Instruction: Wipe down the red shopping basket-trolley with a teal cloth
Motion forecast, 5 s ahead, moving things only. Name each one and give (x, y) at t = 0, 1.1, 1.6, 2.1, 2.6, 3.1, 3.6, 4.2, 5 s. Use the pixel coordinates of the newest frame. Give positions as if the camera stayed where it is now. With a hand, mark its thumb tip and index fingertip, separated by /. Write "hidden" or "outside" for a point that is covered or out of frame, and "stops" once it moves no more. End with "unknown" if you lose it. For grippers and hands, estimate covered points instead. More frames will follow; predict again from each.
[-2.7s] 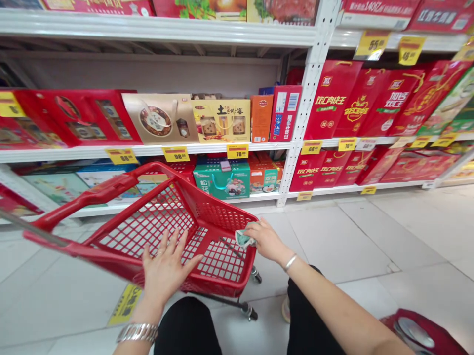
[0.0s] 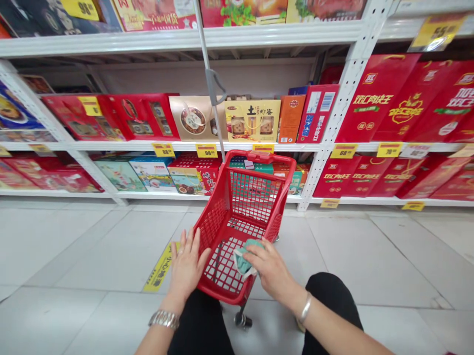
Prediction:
red shopping basket-trolley: (241, 222) (236, 221) (243, 217) (249, 226) (248, 228) (237, 225) (236, 228) (238, 219) (234, 220)
teal cloth: (247, 257) (273, 203) (266, 231) (278, 259) (331, 246) (329, 235) (275, 304) (287, 234) (290, 203)
left hand: (207, 249)/(201, 230) (213, 264)/(208, 242) (189, 242)/(186, 228) (225, 231)/(221, 215) (227, 234)/(223, 217) (221, 233)/(219, 216) (205, 221)/(203, 206) (258, 284)/(241, 229) (236, 284)/(224, 225)
right hand: (257, 263)/(239, 257) (280, 203)/(271, 201) (283, 237)/(260, 227) (288, 267)/(272, 259) (359, 268)/(328, 238) (349, 240)/(323, 227) (293, 321)/(270, 299) (310, 250)/(281, 227) (306, 212)/(285, 196)

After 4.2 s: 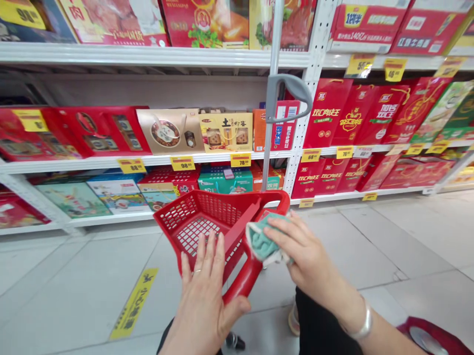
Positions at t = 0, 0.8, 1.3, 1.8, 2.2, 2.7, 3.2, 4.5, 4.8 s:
red shopping basket-trolley: (218, 232) (216, 234) (211, 236) (209, 237) (213, 242) (209, 244) (220, 250) (219, 240) (219, 238)
teal cloth: (267, 240) (268, 209) (256, 215) (261, 205) (266, 227) (228, 291) (293, 268) (258, 243) (225, 270)
left hand: (244, 296)/(222, 242) (223, 302)/(205, 240) (228, 298)/(205, 238) (218, 294)/(201, 241) (151, 290)/(152, 252) (154, 271)/(154, 235) (171, 269)/(171, 231) (142, 259)/(147, 224) (125, 273)/(123, 234)
right hand: (289, 251)/(260, 233) (282, 215)/(262, 203) (271, 219)/(252, 210) (269, 205)/(258, 206) (279, 233)/(260, 232) (244, 299)/(213, 286) (311, 281)/(289, 264) (256, 249)/(251, 247) (228, 270)/(214, 265)

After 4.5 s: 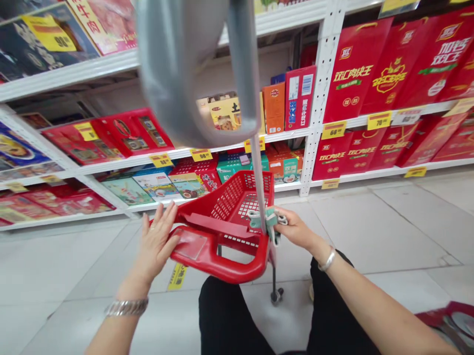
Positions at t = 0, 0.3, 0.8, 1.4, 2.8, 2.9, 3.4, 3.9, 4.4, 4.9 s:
red shopping basket-trolley: (233, 219) (233, 217) (232, 215) (227, 217) (228, 215) (226, 215) (223, 222) (218, 214) (210, 219) (209, 221)
teal cloth: (268, 221) (238, 243) (220, 238) (248, 216) (221, 240) (229, 237) (286, 210) (206, 234) (234, 224) (264, 213)
left hand: (174, 233)/(174, 207) (162, 242)/(157, 213) (202, 243)/(178, 222) (205, 242)/(182, 221) (218, 242)/(205, 223) (215, 241)/(204, 223) (215, 233)/(203, 220) (198, 227)/(193, 218) (192, 228)/(187, 219) (191, 230)/(185, 222)
right hand: (266, 226)/(262, 225) (242, 243)/(229, 239) (236, 240)/(212, 233) (256, 218)/(243, 211) (229, 245)/(212, 237) (239, 241)/(222, 234) (296, 212)/(283, 205) (212, 235)/(198, 228) (246, 225)/(231, 219) (274, 213)/(260, 207)

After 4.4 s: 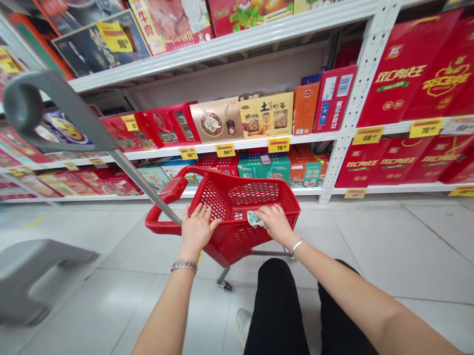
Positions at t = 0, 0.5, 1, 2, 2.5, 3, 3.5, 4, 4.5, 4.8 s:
red shopping basket-trolley: (233, 210) (233, 212) (231, 209) (225, 212) (220, 216) (233, 209) (243, 210) (252, 201) stops
teal cloth: (256, 219) (287, 211) (231, 227) (213, 229) (267, 220) (268, 234) (266, 272) (268, 253) (290, 241) (294, 233)
left hand: (218, 216)/(212, 207) (217, 218)/(210, 210) (208, 221)/(203, 209) (198, 223)/(195, 209) (197, 224)/(194, 211) (220, 216)/(214, 205) (250, 228)/(240, 217) (253, 223)/(246, 210) unknown
right hand: (267, 221)/(253, 213) (297, 213)/(283, 205) (244, 229)/(229, 221) (224, 232)/(212, 221) (277, 223)/(264, 217) (282, 240)/(266, 229) (282, 272)/(261, 267) (280, 258)/(264, 252) (307, 245)/(286, 237) (309, 236)/(290, 229)

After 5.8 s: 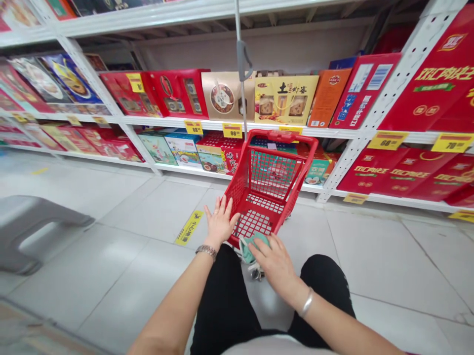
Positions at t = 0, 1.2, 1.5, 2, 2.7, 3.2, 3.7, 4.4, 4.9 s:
red shopping basket-trolley: (263, 192) (274, 193) (271, 191) (267, 196) (263, 197) (258, 197) (257, 192) (259, 197) (256, 200)
teal cloth: (253, 248) (287, 204) (284, 205) (251, 226) (297, 188) (291, 193) (286, 189) (288, 223) (328, 209)
left hand: (235, 213)/(232, 199) (245, 214)/(237, 198) (264, 231)/(254, 210) (246, 233)/(236, 210) (246, 233)/(238, 211) (240, 230)/(232, 208) (220, 208)/(216, 195) (253, 199)/(245, 184) (256, 198)/(254, 190)
right hand: (258, 253)/(246, 247) (299, 210)/(283, 201) (296, 210)/(281, 203) (263, 232)/(246, 225) (313, 197)/(295, 184) (308, 198)/(290, 188) (301, 192)/(285, 185) (312, 232)/(281, 218) (360, 230)/(325, 199)

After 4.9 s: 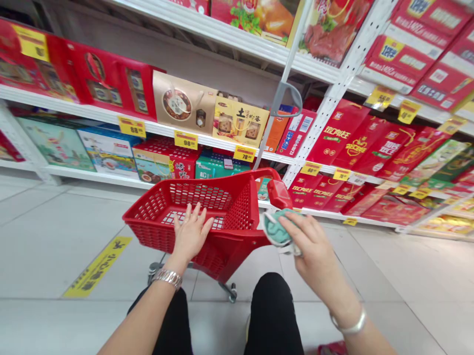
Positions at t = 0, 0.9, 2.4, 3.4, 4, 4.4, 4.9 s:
red shopping basket-trolley: (209, 222) (200, 217) (217, 228) (251, 225) (257, 258) (245, 267) (250, 279)
teal cloth: (278, 229) (275, 220) (288, 222) (245, 255) (263, 289) (272, 258) outside
left hand: (209, 219)/(207, 209) (200, 220)/(203, 215) (196, 241)/(200, 221) (208, 267)/(210, 250) (237, 312)/(229, 285) (198, 256)/(194, 235) (191, 263)/(186, 242)
right hand: (301, 246)/(276, 219) (293, 230)/(274, 210) (299, 236)/(288, 216) (248, 262)/(236, 252) (274, 291)/(258, 279) (281, 260)/(266, 250) outside

